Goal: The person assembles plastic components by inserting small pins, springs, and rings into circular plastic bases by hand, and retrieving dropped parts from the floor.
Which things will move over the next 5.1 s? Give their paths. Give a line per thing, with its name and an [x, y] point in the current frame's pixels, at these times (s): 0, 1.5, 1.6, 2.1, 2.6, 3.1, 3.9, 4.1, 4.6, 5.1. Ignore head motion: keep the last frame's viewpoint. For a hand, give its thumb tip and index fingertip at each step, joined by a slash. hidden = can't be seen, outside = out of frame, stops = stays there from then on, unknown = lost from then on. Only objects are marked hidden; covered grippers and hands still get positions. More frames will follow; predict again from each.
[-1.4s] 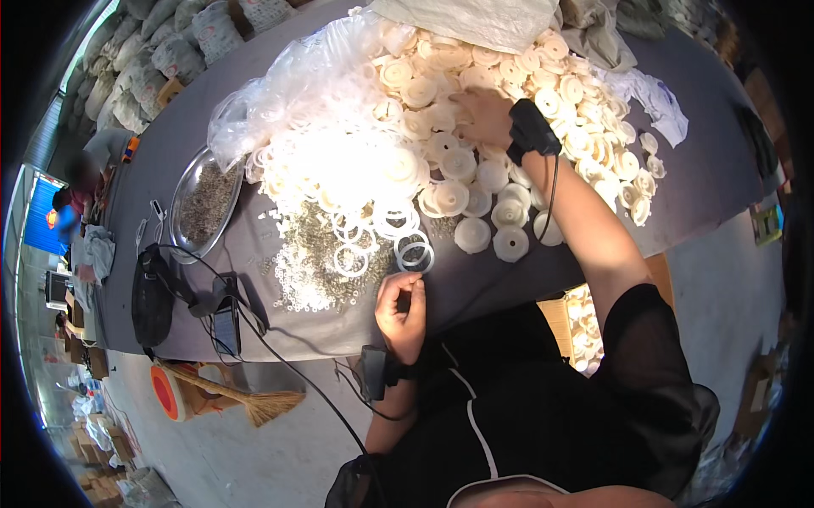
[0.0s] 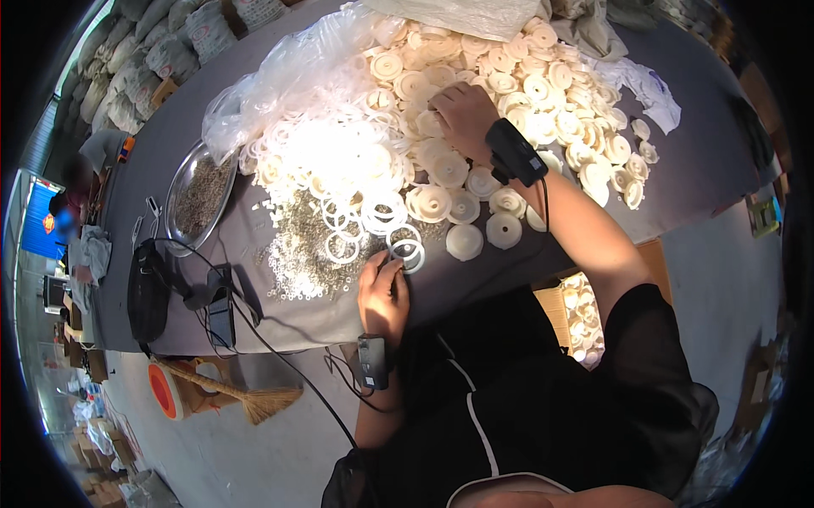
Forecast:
thin white plastic ring: [407, 257] [415, 281] [412, 280] [414, 292] [413, 284] [415, 292] [433, 298] [438, 295] hidden hidden
round cream plastic base: hidden [410, 264] [409, 266] [416, 282] [413, 280] [414, 289] [431, 296] [436, 295] [544, 212] hidden
left hand: [398, 274]/[398, 259] [393, 278]/[390, 273] [390, 279]/[386, 274] [388, 292]/[384, 289] [405, 305]/[407, 295] [418, 311]/[400, 299] [423, 313]/[420, 292] [412, 303]/[424, 293] [425, 228]/[404, 203] [524, 244]/[539, 202]
right hand: [442, 115]/[433, 104] [433, 258]/[419, 259] [432, 260]/[417, 262] [436, 279]/[422, 276] [442, 278]/[427, 275] [434, 299]/[427, 291] [459, 304]/[443, 293] [459, 302]/[445, 291] [545, 238]/[544, 224] [538, 241]/[550, 203]

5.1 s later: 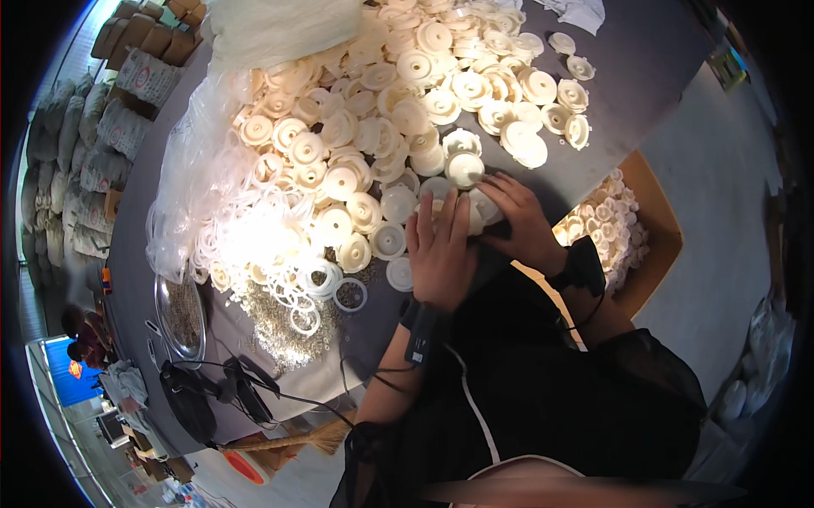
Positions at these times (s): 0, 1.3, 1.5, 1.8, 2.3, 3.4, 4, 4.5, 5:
bunch of round cream plastic bases: [476, 210] [614, 260] hidden hidden hidden hidden hidden hidden hidden
round cream plastic base: [437, 245] [437, 245] [437, 245] [437, 245] [437, 245] [437, 245] [437, 245] [437, 245] [406, 272]
round cream plastic base: [430, 217] [430, 217] [422, 222] [411, 229] [425, 259] [429, 301] [409, 286] [429, 295] [613, 242]
left hand: [469, 242]/[465, 198] [544, 262]/[543, 223] [463, 240]/[458, 205] [416, 225]/[411, 201] [421, 274]/[408, 252] [416, 311]/[410, 307] [410, 308]/[403, 287] [421, 313]/[424, 297] [415, 280]/[386, 264]
right hand: [485, 231]/[481, 188] [623, 267]/[610, 249] [632, 263]/[644, 257] [564, 260]/[557, 248] [428, 255]/[416, 241] [429, 273]/[418, 286] [435, 272]/[415, 275] [454, 304]/[430, 280] [626, 247]/[627, 228]

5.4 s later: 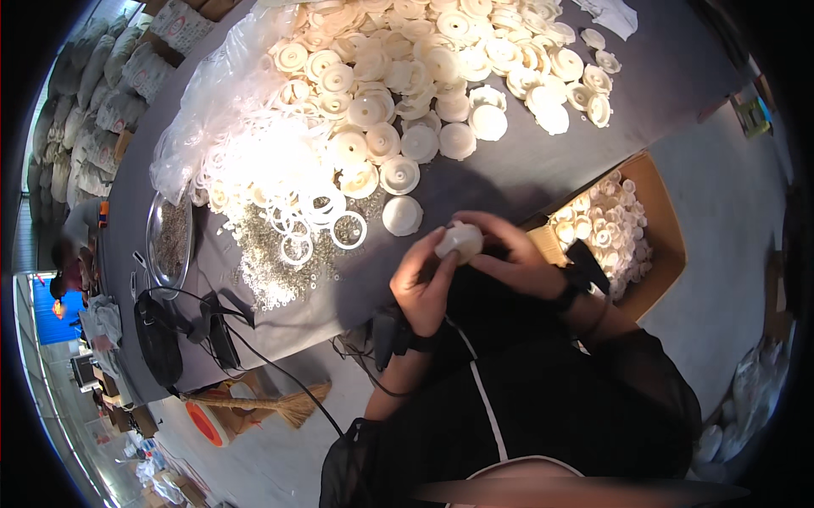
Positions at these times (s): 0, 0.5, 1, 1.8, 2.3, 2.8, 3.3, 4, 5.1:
round cream plastic base: [402, 216] [405, 217] [552, 213] hidden hidden hidden hidden hidden hidden
round cream plastic base: [420, 144] [420, 144] [420, 144] [527, 196] hidden hidden hidden hidden hidden
round cream plastic base: [359, 179] [359, 179] [359, 179] [359, 179] [373, 199] [399, 235] [388, 222] [397, 226] [397, 226]
left hand: [447, 253]/[434, 230] [419, 228]/[388, 200] [457, 209]/[436, 168] [464, 218]/[447, 180] [371, 214]/[367, 202] [361, 261]/[354, 248] [323, 290]/[314, 284] [254, 267]/[249, 260] [341, 281]/[337, 269]
right hand: [483, 255]/[471, 220] [635, 238]/[653, 215] [564, 206]/[554, 186] [538, 195]/[538, 163] [563, 207]/[558, 185] [411, 229]/[403, 205] [379, 241]/[369, 239] [382, 289]/[372, 285] [376, 276]/[370, 271]

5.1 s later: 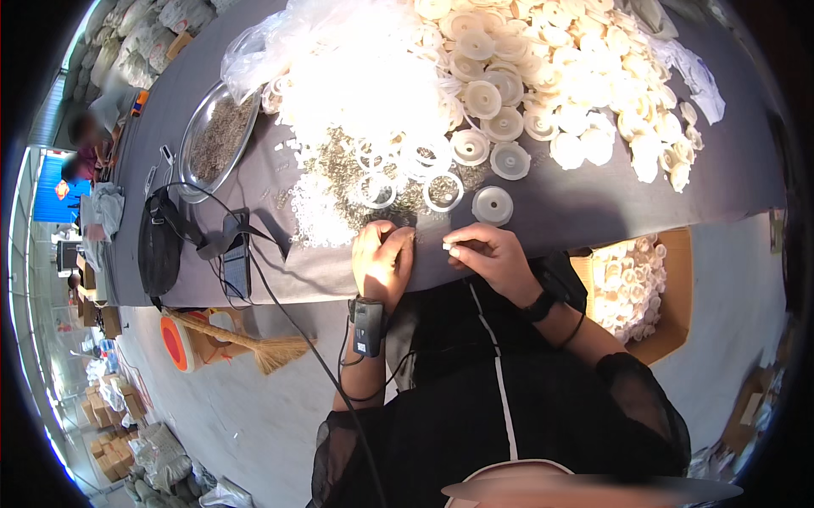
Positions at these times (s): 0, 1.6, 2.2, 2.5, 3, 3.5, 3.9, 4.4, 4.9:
round cream plastic base: [492, 206] [492, 206] [492, 199] [515, 217] [506, 231] [523, 252] [538, 235] [527, 234] [502, 247]
small white plastic pin: [448, 246] [509, 244] [535, 222] [518, 230] hidden hidden hidden hidden hidden
left hand: [406, 241]/[410, 227] [489, 250]/[492, 234] [486, 215]/[480, 181] [485, 235]/[484, 201] [491, 248]/[486, 219] [509, 267]/[506, 233] [401, 249]/[398, 239] [297, 243]/[294, 241] [322, 243]/[320, 243]
right hand: [455, 248]/[448, 241] [518, 248]/[510, 240] [540, 230]/[533, 216] [528, 243]/[523, 226] [514, 253]/[512, 237] [519, 260]/[511, 231] [541, 232]/[525, 222] [536, 231]/[514, 227] [501, 247]/[493, 231]

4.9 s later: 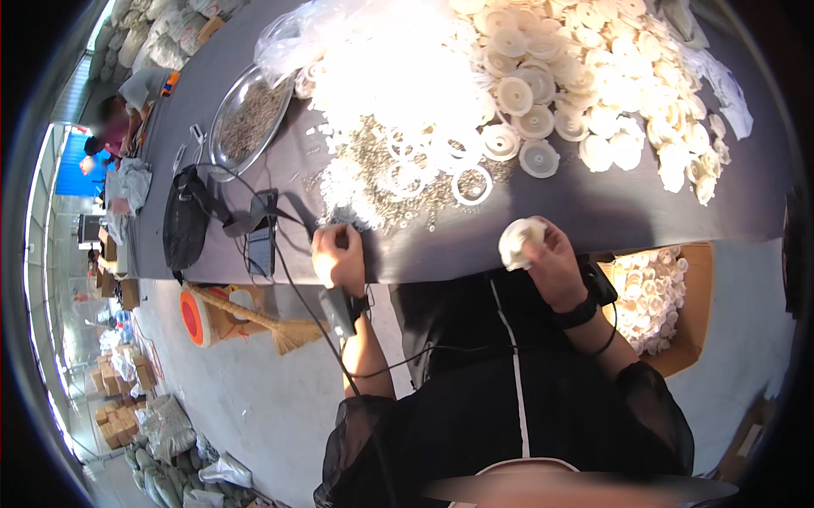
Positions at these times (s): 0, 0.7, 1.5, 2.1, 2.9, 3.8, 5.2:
round cream plastic base: [523, 243] [498, 295] [506, 289] [510, 294] [602, 196] stops
round cream plastic base: [538, 159] [538, 159] [538, 159] [538, 159] [538, 159] [637, 282] hidden
left hand: [347, 228]/[345, 228] [479, 282]/[484, 276] [496, 309]/[500, 260] [504, 314]/[498, 286] [514, 268]/[515, 250] [566, 258]/[575, 250] [345, 231]/[327, 210]
right hand: [523, 243]/[516, 227] [505, 288]/[501, 281] [513, 290]/[512, 278] [514, 292]/[523, 286] [585, 220]/[604, 186] [647, 271]/[646, 266] [520, 200]/[517, 186]

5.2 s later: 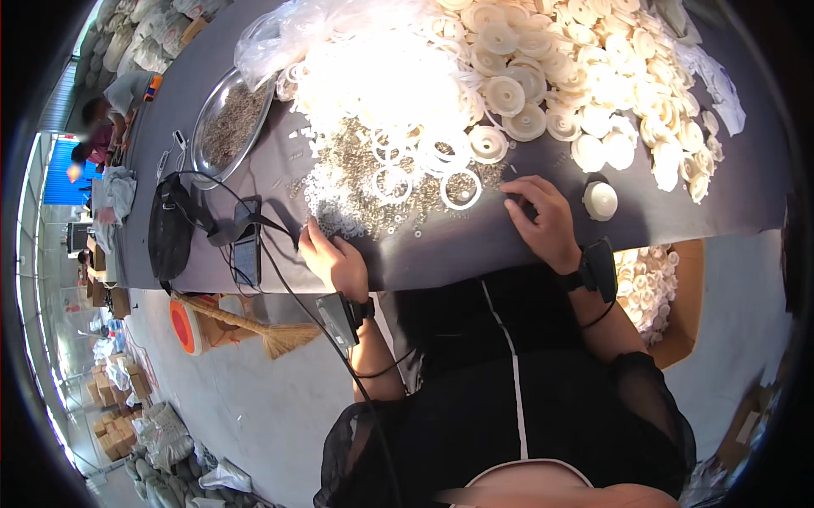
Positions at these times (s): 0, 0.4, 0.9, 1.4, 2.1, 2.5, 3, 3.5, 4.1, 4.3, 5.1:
round cream plastic base: [487, 144] [487, 144] [487, 144] [487, 144] [487, 144] [487, 144] [487, 144] [487, 144] [487, 135] [518, 168] [537, 210]
small white plastic pin: hidden hidden hidden hidden [528, 206] [601, 201] [537, 225] [524, 234] [543, 217] [552, 211] [537, 215]
left hand: [332, 237]/[313, 216] [367, 240]/[361, 236] [346, 157]/[343, 141] [291, 144]/[291, 129] [521, 214]/[533, 194] [552, 175]/[556, 162] [517, 228]/[525, 213] [507, 241]/[513, 224] [500, 156]/[492, 149] [504, 172]/[503, 161] [527, 236]/[530, 195]
right hand: [512, 203]/[509, 188] [513, 202]/[509, 191] [511, 204]/[508, 196] [511, 207]/[510, 201] [536, 214]/[528, 193] [598, 211]/[601, 196] [545, 229]/[538, 219] [530, 240]/[523, 231] [552, 224]/[546, 214] [557, 217]/[553, 208] [546, 228]/[544, 218]

